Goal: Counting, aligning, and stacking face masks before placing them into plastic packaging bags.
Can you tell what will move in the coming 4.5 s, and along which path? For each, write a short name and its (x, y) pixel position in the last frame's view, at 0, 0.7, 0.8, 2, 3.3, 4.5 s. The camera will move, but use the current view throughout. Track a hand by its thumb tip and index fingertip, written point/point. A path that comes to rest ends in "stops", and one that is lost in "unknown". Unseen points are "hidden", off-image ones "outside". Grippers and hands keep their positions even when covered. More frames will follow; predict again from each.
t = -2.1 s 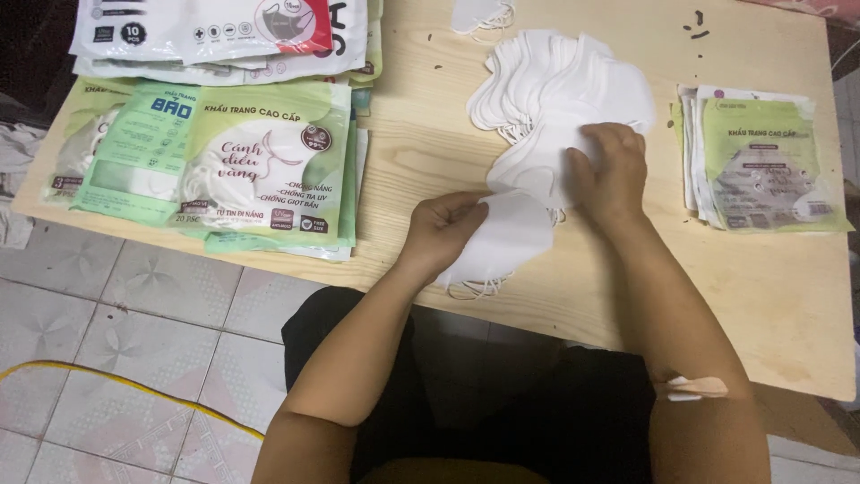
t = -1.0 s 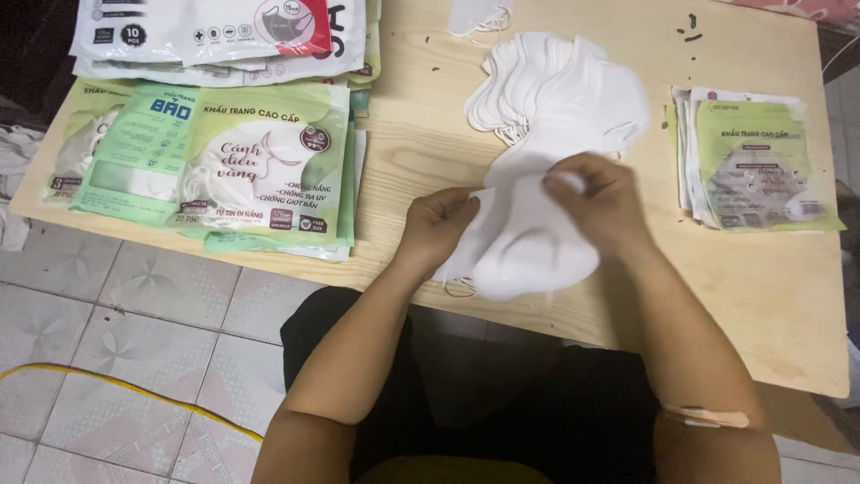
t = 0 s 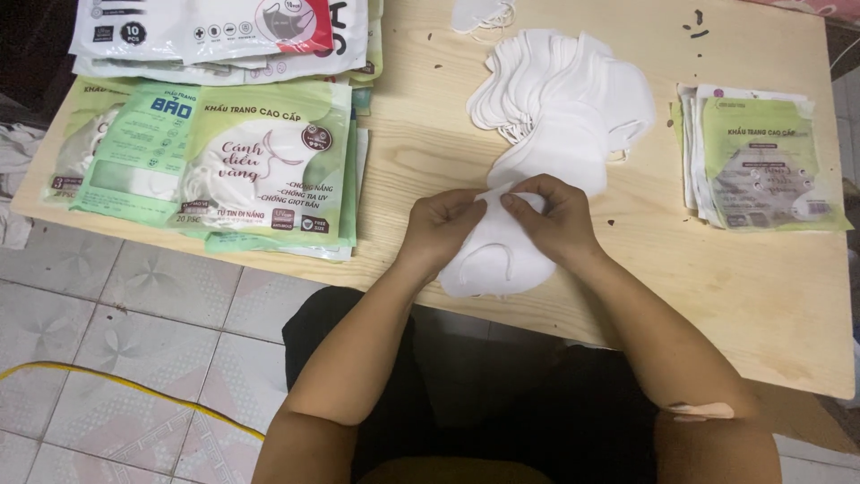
white face mask: (551, 151) (551, 151) (551, 151) (545, 156) (542, 229) (501, 240)
right hand: (507, 201)/(511, 194) (575, 159)/(591, 132) (578, 156)/(593, 134) (570, 159)/(579, 133) (555, 178)/(561, 163) (558, 159)/(563, 155)

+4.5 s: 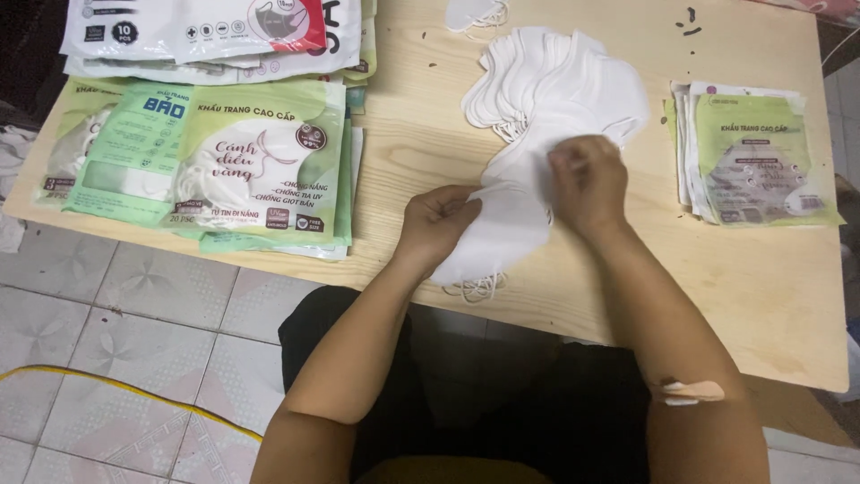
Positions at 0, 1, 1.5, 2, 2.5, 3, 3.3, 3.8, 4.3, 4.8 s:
small stack of white face masks: (493, 238) (471, 243) (483, 241) (489, 238) (494, 237) (495, 235) (465, 241) (480, 244) (478, 247) (491, 239)
white face mask: (535, 159) (539, 220) (495, 239) (491, 237) hidden hidden hidden hidden hidden hidden
white face mask: hidden hidden (546, 146) (546, 146) (540, 160) (588, 152) (531, 235) (504, 225) (515, 217) (499, 234)
right hand: (553, 156)/(557, 152) (567, 158)/(572, 148) (506, 192)/(515, 187) (527, 170)/(530, 170) (568, 153)/(578, 145) (638, 123)/(658, 107) (554, 186)/(561, 164) (529, 195)/(530, 183) (556, 183)/(560, 171) (516, 205)/(518, 194)

